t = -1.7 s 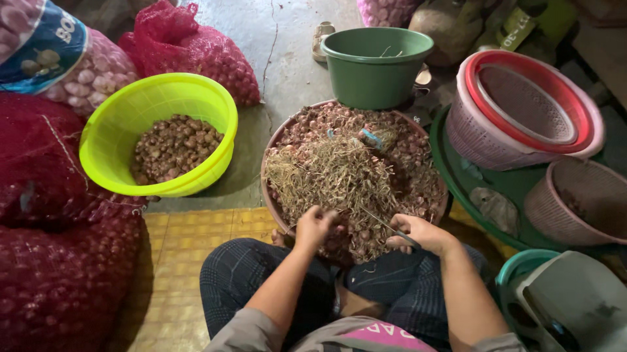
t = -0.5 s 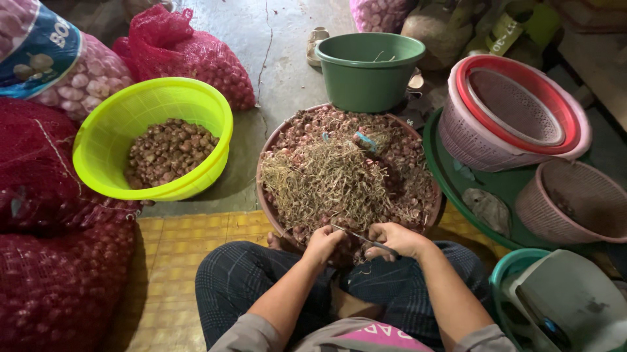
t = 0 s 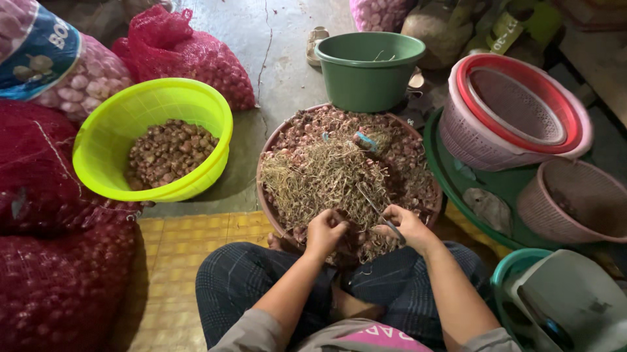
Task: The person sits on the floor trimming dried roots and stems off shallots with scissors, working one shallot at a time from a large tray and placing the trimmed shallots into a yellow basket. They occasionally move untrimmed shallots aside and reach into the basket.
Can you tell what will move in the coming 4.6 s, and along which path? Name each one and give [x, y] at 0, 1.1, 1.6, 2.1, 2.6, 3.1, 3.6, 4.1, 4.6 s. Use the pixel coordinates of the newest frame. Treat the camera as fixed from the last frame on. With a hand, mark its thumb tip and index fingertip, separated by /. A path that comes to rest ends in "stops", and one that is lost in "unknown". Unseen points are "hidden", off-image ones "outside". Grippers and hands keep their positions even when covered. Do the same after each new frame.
dark-handled scissors: [383, 218] [381, 223] [387, 222] [377, 232] [378, 222] [356, 175] [383, 154] [406, 178] [357, 220]
tangle of dry-stemmed shallots: [340, 178] [340, 178] [340, 178] [340, 178] [340, 178] [338, 162] [350, 158] [352, 164] [352, 164]
small red shallot: [339, 224] [262, 170] hidden hidden hidden hidden hidden hidden hidden
small red shallot: hidden hidden hidden [335, 212] [333, 211] [309, 198] [325, 190] [324, 195] [336, 208]
left hand: [346, 225]/[340, 223] [273, 166]/[269, 168] [345, 207]/[340, 203] [340, 208]/[337, 207] [334, 208]/[339, 204] [311, 199]/[313, 196] [333, 192]/[327, 180] [329, 192]/[328, 195] [328, 195]/[332, 199]
right hand: [375, 229]/[381, 222] [374, 236]/[379, 227] [377, 230]/[382, 222] [371, 244]/[372, 234] [376, 237]/[376, 226] [354, 182]/[360, 152] [369, 166]/[378, 136] [388, 182]/[403, 172] [350, 229]/[357, 223]

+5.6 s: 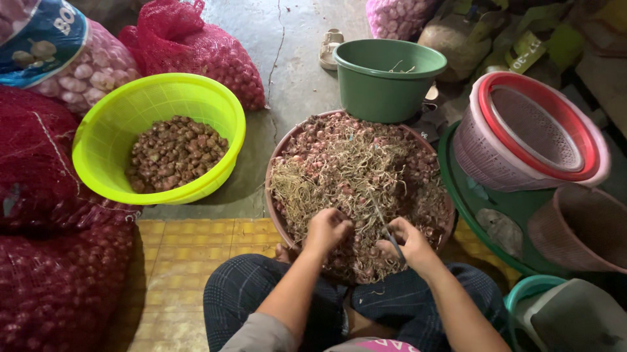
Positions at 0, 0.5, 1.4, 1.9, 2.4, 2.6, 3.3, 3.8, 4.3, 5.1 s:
dark-handled scissors: [387, 230] [386, 251] [380, 247] [387, 241] [398, 248] [397, 253] [395, 237] [389, 237] [382, 244] [369, 246]
small red shallot: hidden hidden hidden hidden [353, 218] [344, 219] [347, 199] [344, 205] [337, 212] [337, 217]
left hand: [349, 222]/[343, 220] [351, 223]/[346, 221] [338, 211]/[343, 212] [262, 139]/[223, 133] [358, 222]/[352, 216] [355, 220]/[346, 215] [351, 203]/[350, 196] [347, 212]/[343, 195] [340, 206]/[339, 203] [337, 210]/[339, 209]
right hand: [378, 244]/[385, 234] [383, 263]/[384, 251] [376, 261]/[380, 254] [383, 251]/[384, 245] [391, 258]/[392, 246] [389, 261]/[389, 254] [385, 247]/[386, 241] [383, 246]/[384, 240] [376, 254]/[380, 246] [363, 261]/[373, 241]

